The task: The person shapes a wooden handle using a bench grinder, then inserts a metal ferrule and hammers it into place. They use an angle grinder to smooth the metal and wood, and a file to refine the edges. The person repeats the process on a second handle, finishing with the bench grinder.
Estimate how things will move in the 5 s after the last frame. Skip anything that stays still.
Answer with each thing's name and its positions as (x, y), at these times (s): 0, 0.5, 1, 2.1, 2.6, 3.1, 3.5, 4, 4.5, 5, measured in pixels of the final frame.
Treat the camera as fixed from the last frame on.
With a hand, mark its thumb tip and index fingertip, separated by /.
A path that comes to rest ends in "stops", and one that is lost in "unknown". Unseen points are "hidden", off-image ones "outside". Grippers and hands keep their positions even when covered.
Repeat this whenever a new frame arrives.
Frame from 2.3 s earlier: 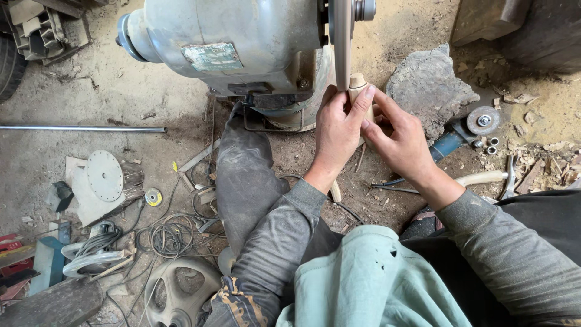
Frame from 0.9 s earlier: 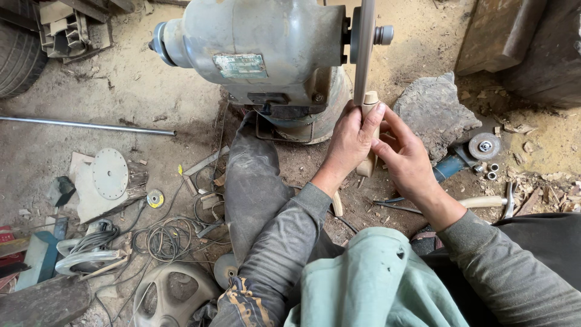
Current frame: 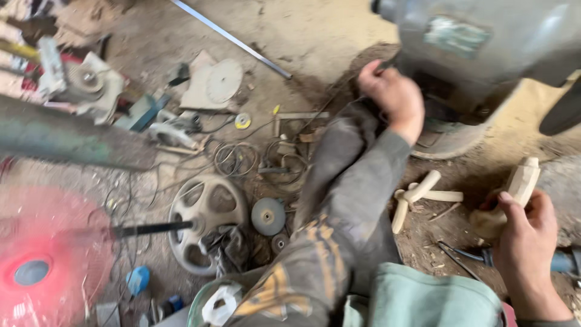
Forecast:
curved wooden handle: (516, 195) hidden hidden (539, 244) (540, 249) (548, 252) (547, 257) (548, 258) (575, 222) (567, 197)
metal ferrule: hidden hidden hidden (524, 202) (538, 210) (539, 211) (543, 216) (542, 221) outside outside
left hand: (387, 71)/(377, 63) (418, 88)/(420, 85) (512, 153)/(529, 163) (525, 193)/(549, 191) (524, 182)/(554, 184) (531, 207)/(547, 209) (545, 216)/(554, 213) outside outside outside/(580, 202)
right hand: (503, 195)/(508, 190) (437, 183)/(441, 174) (474, 202)/(479, 186) (536, 248)/(532, 233) (545, 255)/(523, 236) (546, 255)/(520, 238) (549, 260)/(515, 240) (557, 261)/(516, 237) outside outside

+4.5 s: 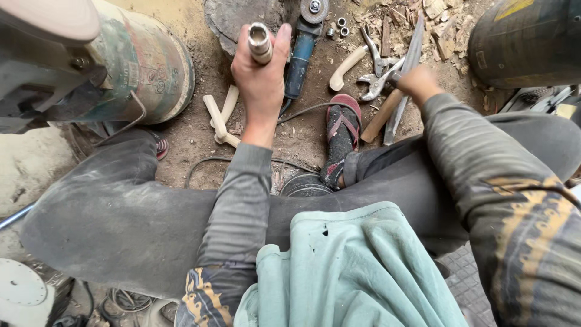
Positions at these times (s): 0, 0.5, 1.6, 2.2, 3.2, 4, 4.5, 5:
curved wooden handle: (261, 55) (258, 26) (275, 22) (277, 21) (271, 4) (271, 22) (276, 18) (277, 16)
metal ferrule: (259, 35) (262, 8) (282, 9) (283, 10) outside outside (278, 5) (279, 3)
wood-handled hammer: (392, 95) (399, 85) outside outside outside outside outside outside
left hand: (286, 35)/(278, 52) (269, 7)/(266, 18) (284, 4)/(279, 11) (284, 2)/(280, 12) outside (281, 2)/outside (283, 2)/(280, 5) (285, 3)/(280, 11)
right hand: (400, 77)/(411, 85) (392, 66)/(393, 71) (266, 7)/outside (281, 3)/outside (272, 22)/outside (287, 7)/outside (250, 14)/outside outside

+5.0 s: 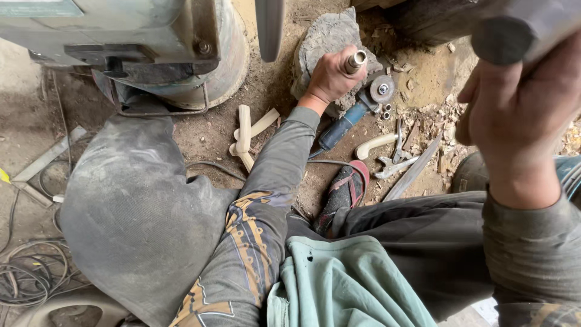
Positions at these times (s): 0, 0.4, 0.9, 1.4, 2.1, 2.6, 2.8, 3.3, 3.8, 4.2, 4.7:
curved wooden handle: (350, 66) (347, 69) (345, 66) (343, 65) (342, 64) (344, 63) (345, 62) (357, 68) (366, 86) (351, 97) (307, 91)
metal ferrule: (359, 58) (354, 63) hidden hidden (347, 58) (351, 56) (353, 55) (373, 44) (389, 58) (376, 66) (332, 74)
wood-handled hammer: hidden (404, 47) (399, 52) (398, 57) (398, 52) (414, 58) (416, 66) (434, 139) (399, 187) stops
blue angle grinder: (356, 113) (356, 113) (356, 113) (356, 113) (356, 113) (356, 113) (356, 113) (356, 113) (356, 113) (365, 104) (408, 97)
left hand: (365, 62)/(355, 64) (362, 62)/(355, 63) (360, 62)/(355, 61) (365, 65)/(362, 60) (361, 58)/(351, 61) (362, 57)/(353, 61) (363, 55)/(352, 56) (373, 74)/(364, 59) (379, 84)/(386, 78) (358, 86)/(370, 91) (319, 84)/(317, 84)
right hand: (494, 50)/(506, 24) (388, 66)/(411, 62) (381, 70)/(398, 72) (375, 76)/(396, 67) (382, 75)/(403, 72) (375, 76)/(396, 67) (388, 80)/(406, 76) (415, 130)/(411, 138) (363, 117)/(368, 137) (343, 96)/(342, 109) (409, 78)/(389, 79)

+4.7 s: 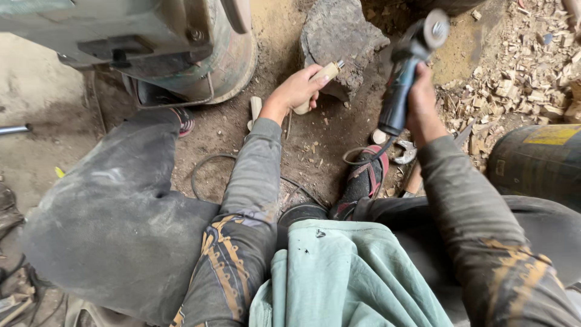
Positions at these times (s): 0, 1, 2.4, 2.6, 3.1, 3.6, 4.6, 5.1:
curved wooden handle: (316, 84) (367, 89) (325, 84) (326, 85) (327, 87) (328, 86) (326, 80) (326, 81)
metal ferrule: (340, 64) (372, 69) hidden hidden hidden (351, 77) (348, 72) (348, 69)
blue angle grinder: (405, 74) (392, 87) (363, 115) (362, 115) (359, 114) (360, 115) (357, 112) (354, 112)
left hand: (327, 76)/(326, 76) (365, 92)/(364, 99) (339, 86)/(326, 89) (339, 87)/(326, 88) (339, 90)/(323, 86) (338, 89)/(325, 84) (331, 88)/(324, 76) (328, 85)/(327, 74)
right hand: (423, 59)/(404, 64) (452, 67)/(400, 65) (396, 89)/(389, 91) (397, 89)/(389, 92) (391, 87)/(385, 91) (397, 87)/(390, 91) (394, 83)/(387, 86) (387, 84)/(383, 88)

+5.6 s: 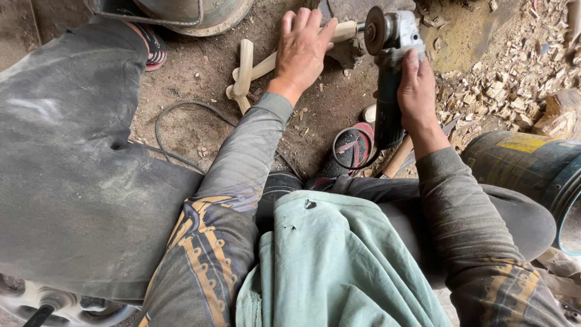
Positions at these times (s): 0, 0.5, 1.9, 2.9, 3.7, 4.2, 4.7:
curved wooden handle: (334, 34) (337, 34) (333, 35) (339, 31) (337, 42) (362, 62) (363, 81)
metal ferrule: (360, 27) hidden hidden hidden (355, 13) (383, 25) (386, 36)
blue angle grinder: (392, 73) (389, 79) (385, 82) (391, 80) (453, 66) (433, 74) (447, 73)
left hand: (332, 43)/(335, 20) (332, 30)/(336, 22) (324, 39)/(344, 22) (312, 42)/(338, 16) (340, 53)/(350, 0) (378, 11)/(375, 42) (382, 18)/(388, 35)
right hand: (414, 53)/(397, 53) (402, 57)/(390, 63) (400, 59)/(392, 61) (402, 54)/(390, 59) (452, 63)/(413, 54) (401, 60)/(367, 69) (383, 56)/(364, 59)

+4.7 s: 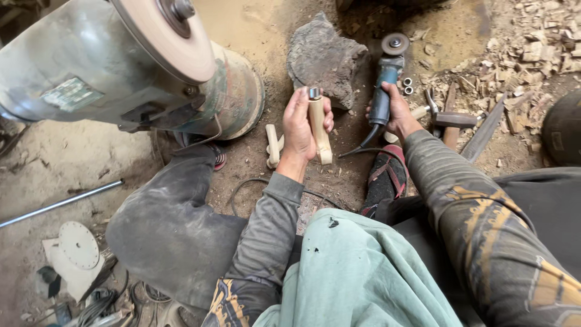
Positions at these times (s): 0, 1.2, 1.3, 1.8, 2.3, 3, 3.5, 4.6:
curved wooden handle: (319, 125) (336, 95) (339, 92) (341, 86) (341, 87) (342, 88) (339, 85) (315, 111)
metal ferrule: (315, 94) (337, 84) (344, 84) (344, 78) (346, 79) (348, 81) (342, 76) (304, 84)
wood-handled hammer: (453, 124) (459, 121) (457, 120) (368, 67) (348, 89) (353, 68) (372, 94) (449, 133)
blue angle grinder: (386, 84) (372, 105) stops
long steel blade: (485, 132) (485, 132) (485, 132) (485, 132) (485, 132) (485, 132) (485, 132) (476, 153)
left hand: (302, 88)/(319, 92) (356, 88)/(346, 98) (359, 85)/(348, 93) (358, 70)/(349, 77) (356, 76)/(345, 66) (355, 81)/(349, 81) (354, 76)/(343, 78) (298, 86)/(315, 89)
right hand: (386, 82)/(377, 91) (445, 130)/(449, 136) (452, 118)/(452, 124) (381, 107)/(389, 102) (357, 117)/(377, 115) (360, 105)/(377, 102) (372, 118)/(385, 123) (458, 138)/(464, 147)

